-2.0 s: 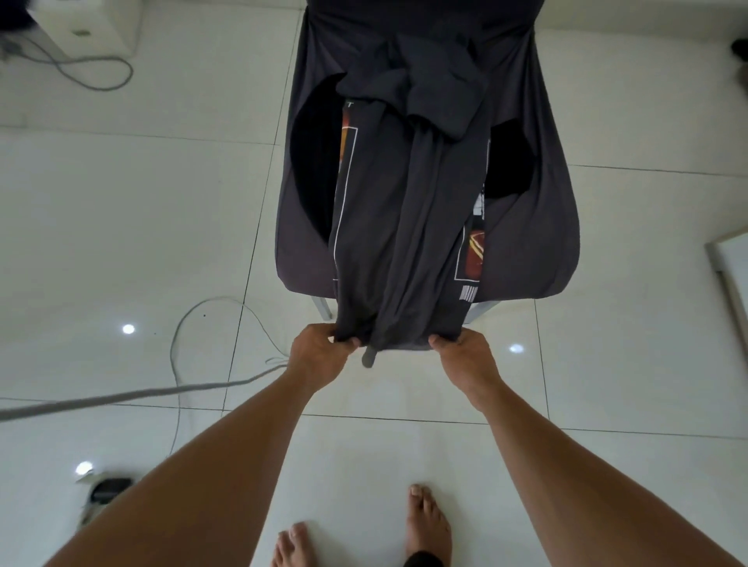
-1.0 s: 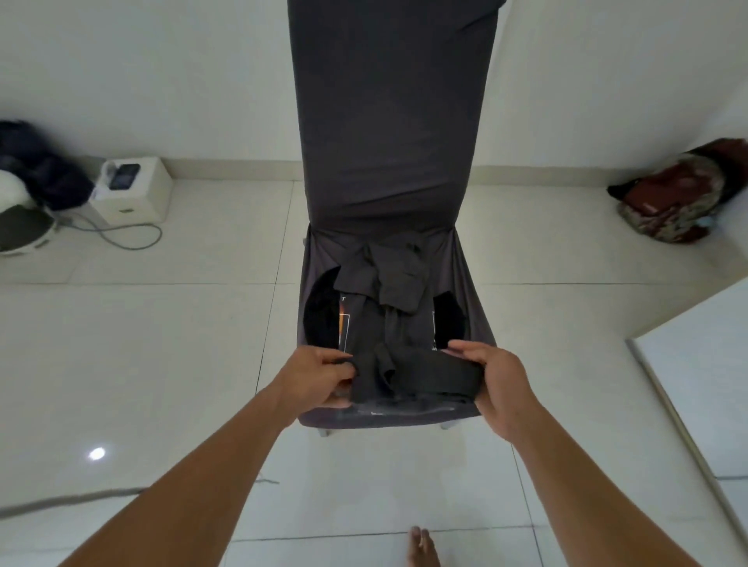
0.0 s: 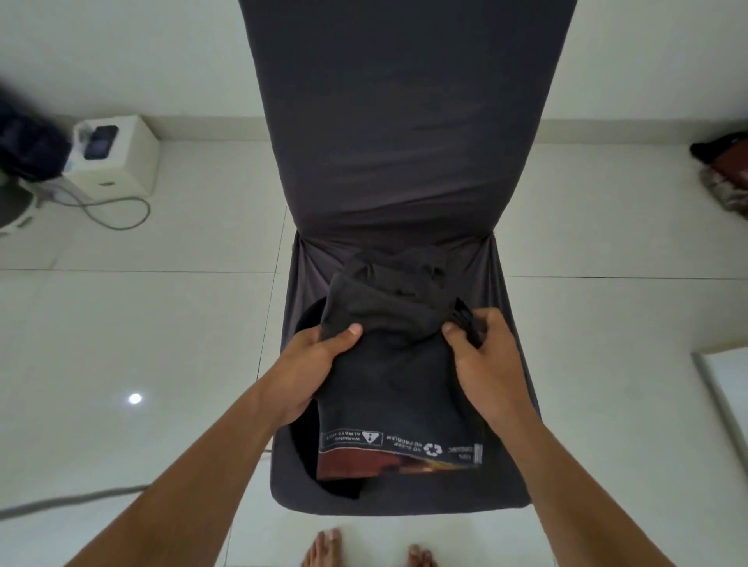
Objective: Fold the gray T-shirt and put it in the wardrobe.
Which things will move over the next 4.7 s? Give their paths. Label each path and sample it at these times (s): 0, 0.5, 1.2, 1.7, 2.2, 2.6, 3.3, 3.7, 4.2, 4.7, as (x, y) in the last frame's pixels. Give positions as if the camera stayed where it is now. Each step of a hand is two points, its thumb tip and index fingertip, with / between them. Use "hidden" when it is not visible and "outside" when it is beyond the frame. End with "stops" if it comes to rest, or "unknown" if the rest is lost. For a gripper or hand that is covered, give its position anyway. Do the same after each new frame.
gray T-shirt with sunset print: (397, 372) (395, 347) (396, 345) (397, 339) (385, 343) (387, 176) hidden hidden hidden hidden
left hand: (362, 327)/(369, 335) (361, 289)/(350, 283) (390, 283)/(385, 282) (399, 238)/(393, 283) (384, 247)/(382, 253) (315, 66)/(366, 86) unknown
right hand: (448, 320)/(457, 319) (425, 286)/(432, 283) (419, 280)/(426, 271) (410, 271)/(411, 257) (416, 288)/(415, 269) (438, 191)/(477, 117) unknown

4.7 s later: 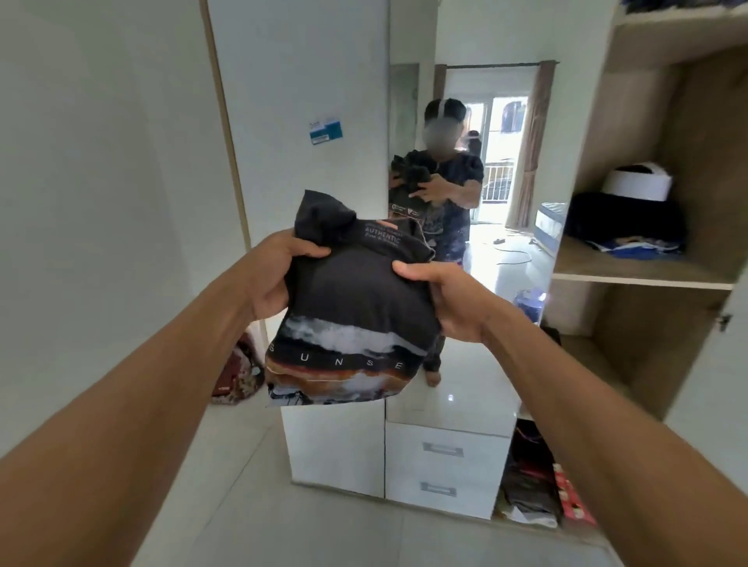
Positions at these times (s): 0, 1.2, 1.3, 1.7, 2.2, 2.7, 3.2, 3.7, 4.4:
gray T-shirt with sunset print: (354, 306) (623, 342) (624, 344) (612, 348) (597, 345) (592, 383) (586, 381) (593, 382) (593, 382)
left hand: (326, 257)/(340, 242) (590, 323)/(596, 321) (593, 327)/(600, 323) (576, 328)/(578, 327) (553, 322)/(549, 320) (558, 391)/(543, 377) (560, 392)/(542, 372) (560, 388)/(551, 367) (475, 365)/(460, 346)
right hand: (391, 276)/(381, 275) (648, 340)/(651, 330) (653, 346)/(655, 336) (626, 350)/(624, 342) (591, 349)/(590, 342) (612, 405)/(620, 403) (589, 404)/(588, 389) (593, 396)/(594, 381) (523, 357)/(518, 335)

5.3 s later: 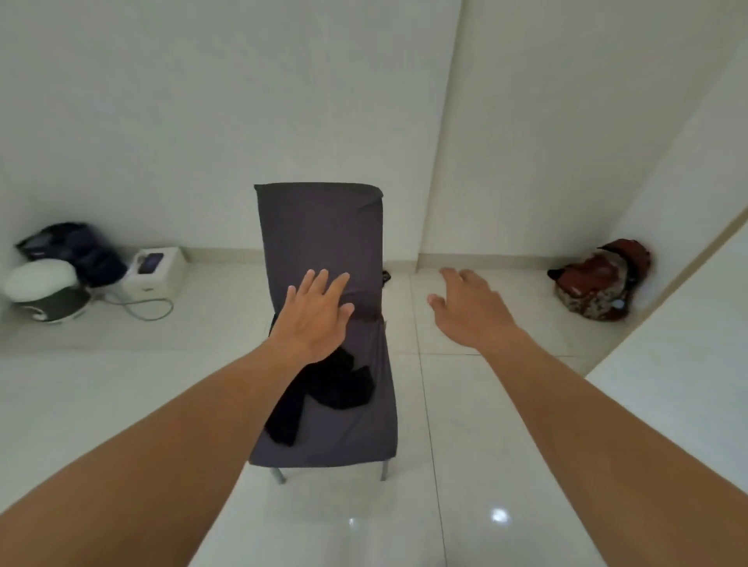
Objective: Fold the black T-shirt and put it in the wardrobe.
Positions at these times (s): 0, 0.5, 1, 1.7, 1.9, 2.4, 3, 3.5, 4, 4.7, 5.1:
black T-shirt with cat print: (321, 383) (321, 383) (308, 382) (278, 283) (287, 261) (270, 261) (220, 196) (256, 168) (213, 243) (244, 278) (259, 334)
left hand: (347, 301)/(342, 269) (297, 349)/(294, 326) (299, 375)/(295, 358) (228, 249)/(245, 250) (192, 196)/(207, 203) (243, 76)/(223, 31) outside (228, 132)/(240, 134) (246, 156)/(246, 121) (161, 239)/(153, 234) (105, 264)/(97, 261)
right hand: (434, 293)/(445, 272) (337, 340)/(346, 324) (317, 369)/(320, 347) (329, 261)/(325, 257) (354, 223)/(339, 223) (244, 114)/(283, 147) (256, 60)/(275, 27) outside (316, 134)/(300, 132) (402, 148)/(384, 141) (483, 217)/(458, 209)

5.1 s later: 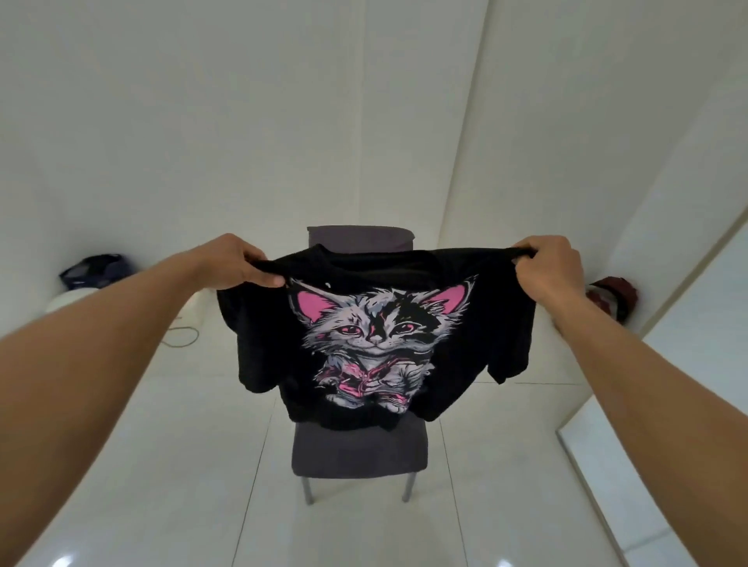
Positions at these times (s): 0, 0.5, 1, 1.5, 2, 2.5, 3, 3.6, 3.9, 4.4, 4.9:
black T-shirt with cat print: (376, 337) (365, 394) (359, 411) (360, 408) (354, 411) (354, 411) (354, 411) (349, 404) (350, 403) (346, 399) (343, 395)
left hand: (287, 286)/(274, 285) (240, 335)/(225, 337) (304, 323)/(303, 322) (318, 336)/(307, 329) (315, 358)/(313, 353) (328, 368)/(337, 365) (326, 369)/(337, 360) (308, 360)/(313, 353) (307, 363)/(308, 352) (310, 352)/(305, 356) (313, 346)/(309, 352)
right hand: (528, 260)/(508, 254) (510, 290)/(514, 298) (443, 335)/(444, 339) (405, 333)/(412, 326) (379, 376)/(390, 374) (366, 398)/(390, 396) (347, 409)/(377, 417) (330, 459)/(337, 478) (299, 469)/(309, 471) (289, 450)/(314, 449) (288, 438)/(311, 454)

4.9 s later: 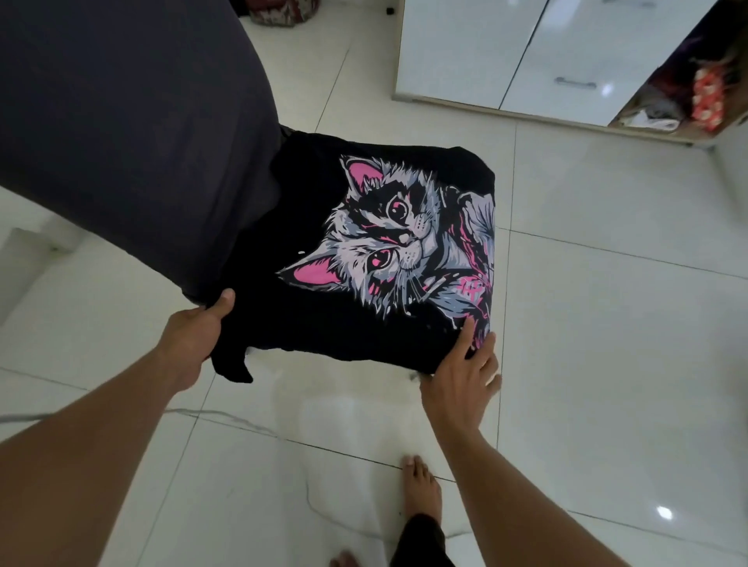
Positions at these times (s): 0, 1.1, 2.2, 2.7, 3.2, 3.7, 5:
black T-shirt with cat print: (368, 255) (379, 258) (390, 224) (396, 217) (400, 234) (392, 213) (382, 224)
left hand: (235, 286)/(233, 309) (243, 300)/(247, 296) (276, 179)/(270, 166) (322, 143)/(319, 144) (327, 126)/(301, 128) (320, 85)/(309, 99) (336, 85)/(340, 76)
right hand: (416, 374)/(470, 327) (539, 409)/(543, 379) (545, 238)/(552, 224) (506, 176)/(510, 169) (488, 173)/(471, 170) (512, 144)/(510, 147) (525, 212)/(522, 209)

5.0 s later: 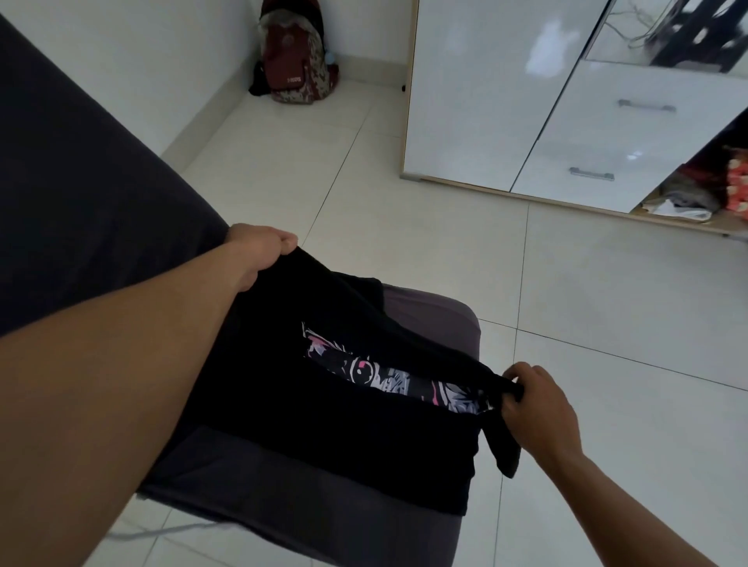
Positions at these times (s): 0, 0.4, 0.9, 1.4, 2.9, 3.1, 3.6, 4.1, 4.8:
black T-shirt with cat print: (345, 386) (343, 386) (338, 389) (353, 389) (353, 389) (353, 389) (339, 387) (373, 398) (427, 416)
left hand: (296, 247)/(299, 242) (252, 259)/(268, 263) (255, 319)/(256, 320) (253, 364)/(247, 342) (391, 463)/(371, 459) (445, 472)/(420, 483) (484, 485)/(475, 499) (515, 487)/(500, 503) outside/(599, 542)
right hand: (508, 387)/(504, 384) (520, 432)/(509, 421) (522, 484)/(502, 452) (507, 458)/(494, 439) (428, 396)/(404, 370) (474, 399)/(460, 389) (490, 425)/(470, 394) (523, 431)/(512, 426) (603, 415)/(596, 422)

